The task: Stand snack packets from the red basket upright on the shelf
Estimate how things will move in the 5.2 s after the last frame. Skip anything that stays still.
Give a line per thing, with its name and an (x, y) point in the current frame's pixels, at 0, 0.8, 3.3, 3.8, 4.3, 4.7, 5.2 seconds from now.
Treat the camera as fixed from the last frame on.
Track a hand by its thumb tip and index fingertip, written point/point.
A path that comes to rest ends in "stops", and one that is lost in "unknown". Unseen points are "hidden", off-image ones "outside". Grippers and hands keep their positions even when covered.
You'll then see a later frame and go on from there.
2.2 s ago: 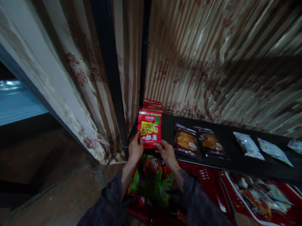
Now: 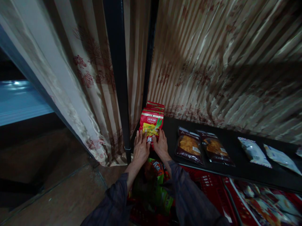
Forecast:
red snack packet with yellow sticks picture: hidden hidden hidden hidden (152, 195) (157, 189) (159, 187)
green snack pouch: (145, 189) (145, 189) (155, 191) (162, 188) (160, 196) (158, 205) (158, 205)
green snack pouch: (164, 200) (164, 200) (191, 199) (197, 203) stops
left hand: (148, 142)/(146, 133) (165, 167)/(171, 167) (142, 209)/(142, 203) (149, 203)/(149, 200) (153, 168)/(149, 171) (143, 179)/(143, 178) (151, 183)/(144, 185)
right hand: (154, 136)/(159, 129) (175, 166)/(172, 155) (175, 217)/(169, 216) (150, 211)/(149, 198) (159, 201)/(158, 197) (164, 198)/(162, 197) (167, 195)/(165, 194)

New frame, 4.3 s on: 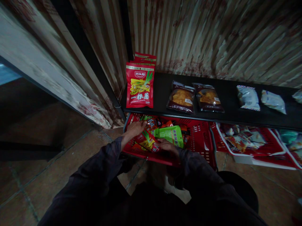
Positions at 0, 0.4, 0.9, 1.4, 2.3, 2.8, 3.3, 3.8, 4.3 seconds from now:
red snack packet with yellow sticks picture: (147, 142) (150, 138) (153, 136) (154, 135) (156, 134) (161, 136) (167, 137) (171, 141) (172, 131)
left hand: (145, 123)/(143, 126) (138, 132)/(138, 132) (145, 134)/(140, 136) (148, 135)/(147, 136) (151, 136)/(151, 136) (158, 135)/(156, 136) (160, 133)/(161, 132) (163, 130)/(162, 131) (161, 114)/(161, 117)
right hand: (153, 144)/(152, 143) (156, 142)/(155, 142) (159, 140)/(157, 140) unknown

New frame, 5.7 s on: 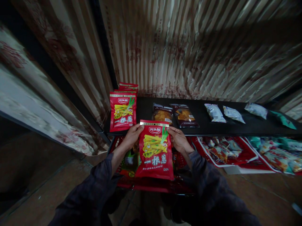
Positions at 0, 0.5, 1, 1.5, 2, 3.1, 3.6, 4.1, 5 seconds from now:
red snack packet with yellow sticks picture: (155, 149) (163, 140) (168, 136) (166, 134) (151, 114) (152, 115) (147, 117) (145, 122) (151, 129)
left hand: (147, 126)/(146, 128) (152, 136)/(150, 140) (155, 149)/(152, 146) (153, 144)/(146, 140) (144, 130)/(137, 129) (145, 132)/(144, 120) (144, 130)/(150, 123) (144, 130)/(147, 130) (143, 129)/(151, 129)
right hand: (166, 128)/(165, 129) (172, 124)/(174, 125) (178, 122)/(180, 124) (180, 120)/(180, 121) (163, 131)/(162, 125) (161, 133)/(160, 125) (151, 145)/(146, 137) (144, 153)/(140, 141) (163, 130)/(161, 131)

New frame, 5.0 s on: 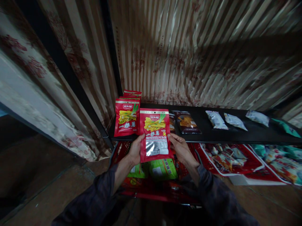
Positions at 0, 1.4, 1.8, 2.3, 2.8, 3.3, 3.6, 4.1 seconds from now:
red snack packet with yellow sticks picture: (155, 134) (157, 133) (153, 131) (154, 132) (154, 132) (154, 132) (156, 127) (162, 130)
left hand: (147, 134)/(154, 135) (149, 135)/(150, 135) (145, 133)/(147, 133) (147, 132)/(148, 134) (149, 132)/(149, 135) (147, 131)/(151, 132) (151, 137)/(155, 134) (155, 142)/(158, 136)
right hand: (167, 135)/(164, 136) (168, 135)/(166, 136) (165, 137)/(163, 136) (168, 138)/(167, 128) (169, 144)/(159, 133) (162, 146)/(158, 134) (158, 150)/(161, 129) (160, 147)/(163, 128)

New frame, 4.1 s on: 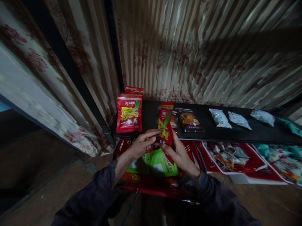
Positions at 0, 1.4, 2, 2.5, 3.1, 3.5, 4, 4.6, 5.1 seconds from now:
red snack packet with yellow sticks picture: (165, 127) (165, 133) (162, 133) (153, 128) (137, 121) (131, 118) (129, 118) stops
left hand: (158, 139)/(161, 133) (155, 138)/(152, 128) (156, 138)/(151, 136) (147, 134)/(143, 132) (131, 127)/(129, 122) (123, 125)/(118, 117) (130, 130)/(124, 119) (130, 130)/(126, 118) (129, 128)/(124, 115)
right hand: (163, 144)/(166, 125) (170, 139)/(170, 136) (169, 139)/(168, 135) (160, 141)/(160, 137) (143, 131)/(143, 128) (140, 124)/(139, 125) (139, 124)/(138, 124) stops

